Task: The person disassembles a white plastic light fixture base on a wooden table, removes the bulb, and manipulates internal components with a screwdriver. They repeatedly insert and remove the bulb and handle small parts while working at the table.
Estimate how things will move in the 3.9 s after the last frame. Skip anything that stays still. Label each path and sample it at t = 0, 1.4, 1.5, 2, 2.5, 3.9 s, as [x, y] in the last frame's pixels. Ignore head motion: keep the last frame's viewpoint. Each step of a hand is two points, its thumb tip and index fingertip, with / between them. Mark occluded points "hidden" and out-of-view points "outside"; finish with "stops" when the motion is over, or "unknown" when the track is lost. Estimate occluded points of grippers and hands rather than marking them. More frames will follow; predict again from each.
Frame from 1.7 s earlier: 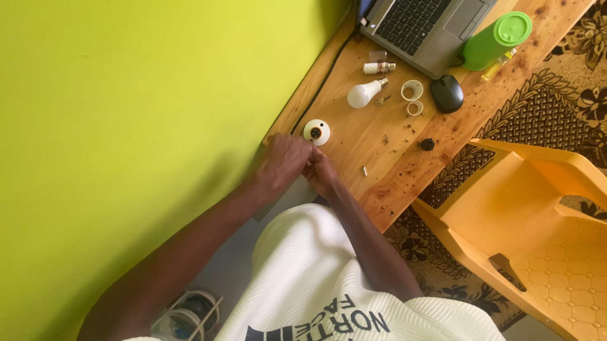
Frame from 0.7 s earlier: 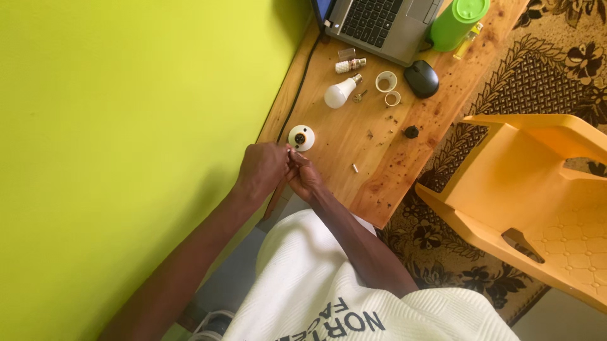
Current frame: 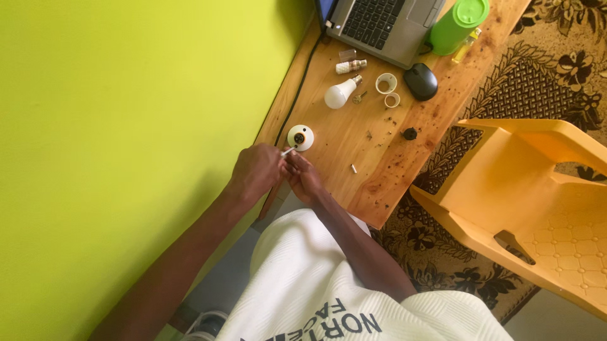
left hand: [285, 167]/[272, 169] [277, 168]/[277, 155] [281, 169]/[279, 155] [282, 145]/[282, 168] [289, 165]/[279, 171] [296, 147]/[288, 138]
right hand: [293, 154]/[284, 153] [291, 162]/[281, 168] [295, 156]/[283, 162] [289, 151]/[282, 158] [290, 153]/[282, 152] [292, 169]/[290, 159]

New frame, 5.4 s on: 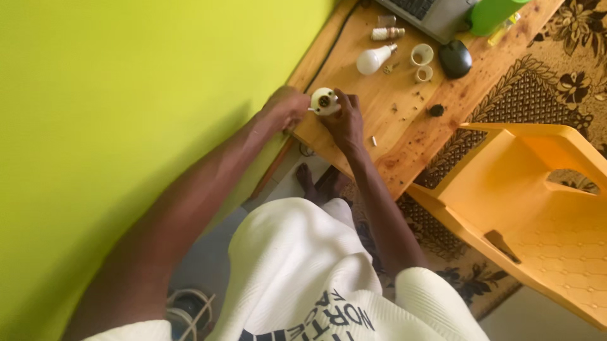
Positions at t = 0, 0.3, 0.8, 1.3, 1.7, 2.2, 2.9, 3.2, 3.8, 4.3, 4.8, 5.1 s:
left hand: [306, 108]/[303, 113] [306, 125]/[306, 121] [336, 95]/[316, 118] [300, 121]/[302, 111] [309, 114]/[305, 119] [328, 117]/[323, 113] [318, 134]/[311, 125] [329, 121]/[327, 111] [348, 113]/[335, 126] [342, 112]/[334, 110] [313, 105]/[313, 96] [302, 102]/[298, 84]
right hand: [320, 120]/[336, 93] [327, 114]/[336, 94] [314, 112]/[330, 89] [317, 112]/[328, 93] [313, 118]/[328, 95] [334, 112]/[332, 116] [313, 107]/[305, 105] [322, 101]/[307, 98] [359, 99]/[351, 106] [309, 112]/[326, 127] [324, 90]/[324, 121] [315, 106]/[309, 121]

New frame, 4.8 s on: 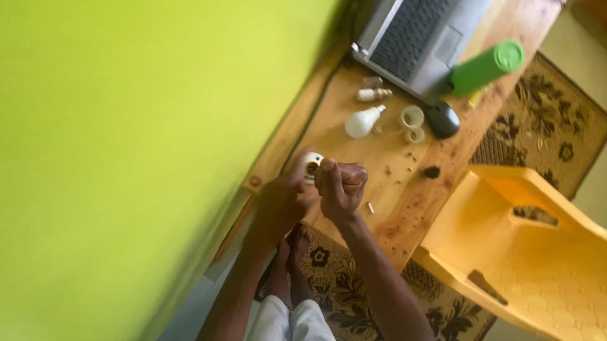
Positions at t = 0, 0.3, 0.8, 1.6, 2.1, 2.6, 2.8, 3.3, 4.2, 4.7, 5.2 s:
left hand: [312, 177]/[310, 165] [313, 188]/[306, 168] [317, 167]/[318, 169] [316, 161]/[310, 185] [305, 171]/[312, 190] [327, 177]/[312, 195] [322, 170]/[313, 187] [335, 172]/[332, 180] [300, 161]/[305, 193] [345, 177]/[331, 195] [305, 153]/[291, 164]
right hand: [329, 167]/[329, 196] [317, 179]/[309, 193] [286, 174]/[285, 188] [306, 189]/[305, 180] [294, 190]/[298, 179] [301, 193]/[301, 188] [301, 191]/[300, 189] [330, 181]/[306, 193] [289, 195]/[291, 177] [290, 195]/[294, 186] [304, 178]/[308, 171]

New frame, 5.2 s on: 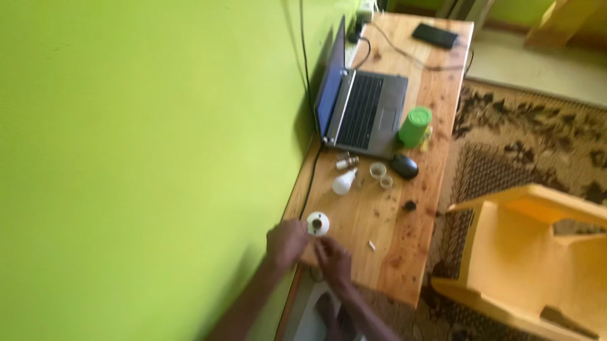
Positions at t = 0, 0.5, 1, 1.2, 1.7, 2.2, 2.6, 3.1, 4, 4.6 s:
white round lamp holder base: [318, 224] [318, 224] [331, 224] [333, 225] [328, 230] [328, 231] [329, 233] [326, 230] [322, 246] [323, 249]
left hand: [305, 224]/[300, 235] [303, 231]/[296, 231] [302, 242]/[301, 240] [316, 234]/[313, 236] [310, 250]/[309, 247] [318, 221]/[319, 230] [320, 237]/[315, 235] [317, 235]/[315, 231] [322, 221]/[311, 213] [327, 212]/[319, 209]
right hand: [317, 244]/[319, 238] [331, 240]/[330, 239] [329, 238]/[334, 216] [328, 238]/[332, 212] [326, 241]/[329, 214] [327, 241]/[330, 214] [329, 241]/[332, 216] [326, 232]/[330, 206] [321, 236]/[328, 213] [322, 238]/[328, 212]

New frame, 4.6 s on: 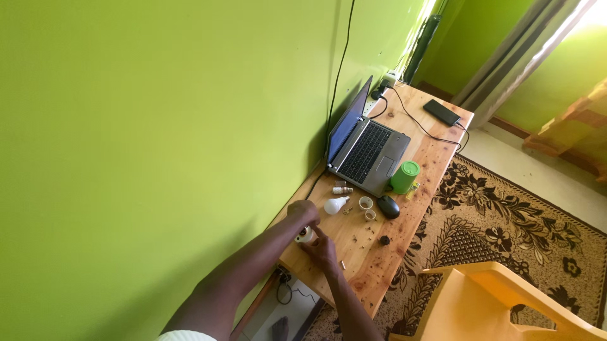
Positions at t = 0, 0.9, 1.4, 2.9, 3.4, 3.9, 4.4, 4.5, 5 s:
left hand: [312, 223]/[305, 219] [318, 222]/[313, 204] [313, 220]/[305, 220] [307, 232]/[307, 221] [318, 218]/[313, 218] [306, 229]/[305, 225] [314, 221]/[309, 223] [310, 226]/[307, 222] [317, 231]/[309, 228]
right hand: [302, 245]/[312, 224] [303, 226]/[303, 223] [302, 222]/[301, 225] [313, 223]/[315, 223] [309, 221]/[311, 219] [312, 222]/[312, 223] [310, 232]/[318, 217] [309, 243]/[325, 225] [318, 237]/[320, 228]

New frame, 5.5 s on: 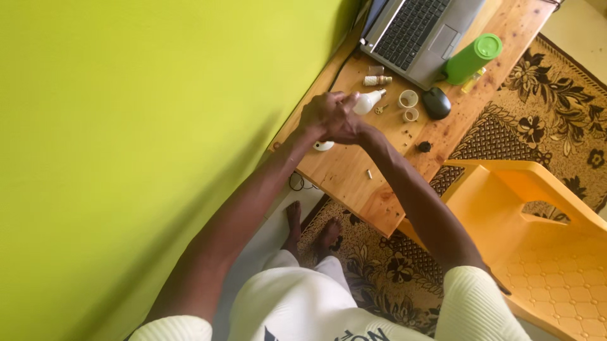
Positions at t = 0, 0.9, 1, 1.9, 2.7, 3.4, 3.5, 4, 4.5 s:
white round lamp holder base: [323, 143] [323, 143] [323, 143] hidden [322, 124] [324, 132] [323, 135] [319, 135] [317, 135]
small thin screwdriver: hidden hidden hidden hidden hidden [338, 124] [339, 126] [342, 136] [345, 146]
left hand: [357, 94]/[347, 98] [351, 87]/[346, 93] [346, 84]/[342, 88] [360, 93]/[352, 102] [317, 128]/[316, 115] [329, 142]/[323, 121] [328, 140]/[325, 123] [325, 144]/[321, 127] [320, 142]/[317, 126]
right hand: [316, 121]/[314, 109] [307, 103]/[326, 86] [304, 117]/[318, 91] [312, 99]/[324, 91] [342, 116]/[345, 113] [347, 137]/[351, 132] [340, 132]/[346, 128] [328, 110]/[341, 113] [346, 150]/[346, 152]

